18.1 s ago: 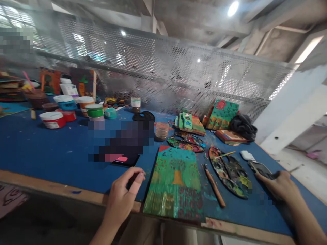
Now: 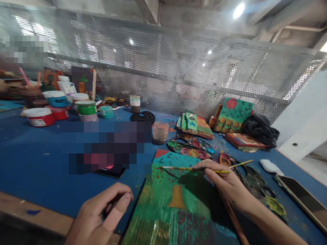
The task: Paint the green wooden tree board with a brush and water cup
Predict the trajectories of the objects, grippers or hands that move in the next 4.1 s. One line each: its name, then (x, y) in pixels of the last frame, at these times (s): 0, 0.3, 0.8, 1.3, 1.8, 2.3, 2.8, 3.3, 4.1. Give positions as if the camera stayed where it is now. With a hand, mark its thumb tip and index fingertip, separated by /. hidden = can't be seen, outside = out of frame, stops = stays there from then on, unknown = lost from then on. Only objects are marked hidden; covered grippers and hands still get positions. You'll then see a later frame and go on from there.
thin yellow paintbrush: (193, 169) (196, 167) (187, 174) (199, 165) (182, 116) (166, 121) (163, 122) (164, 123) (152, 117)
left hand: (128, 196)/(126, 204) (128, 195)/(125, 206) (127, 197)/(125, 205) (130, 196)/(128, 204) (130, 195)/(129, 208) (130, 196)/(129, 211) stops
right hand: (203, 170)/(193, 170) (204, 171)/(193, 169) (195, 180)/(182, 178) (207, 168)/(196, 165) (186, 111)/(187, 116) (164, 114)/(163, 119) (162, 115)/(162, 120) (162, 114)/(163, 120) (147, 113)/(151, 116)

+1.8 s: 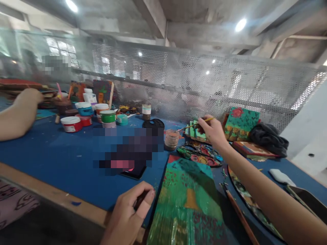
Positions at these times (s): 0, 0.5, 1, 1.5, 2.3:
thin yellow paintbrush: (194, 125) (177, 128) (176, 129) (176, 130) (168, 125)
right hand: (198, 120)/(198, 125) (176, 122)/(175, 126) (174, 123)/(174, 128) (175, 122)/(175, 128) (164, 121)/(166, 124)

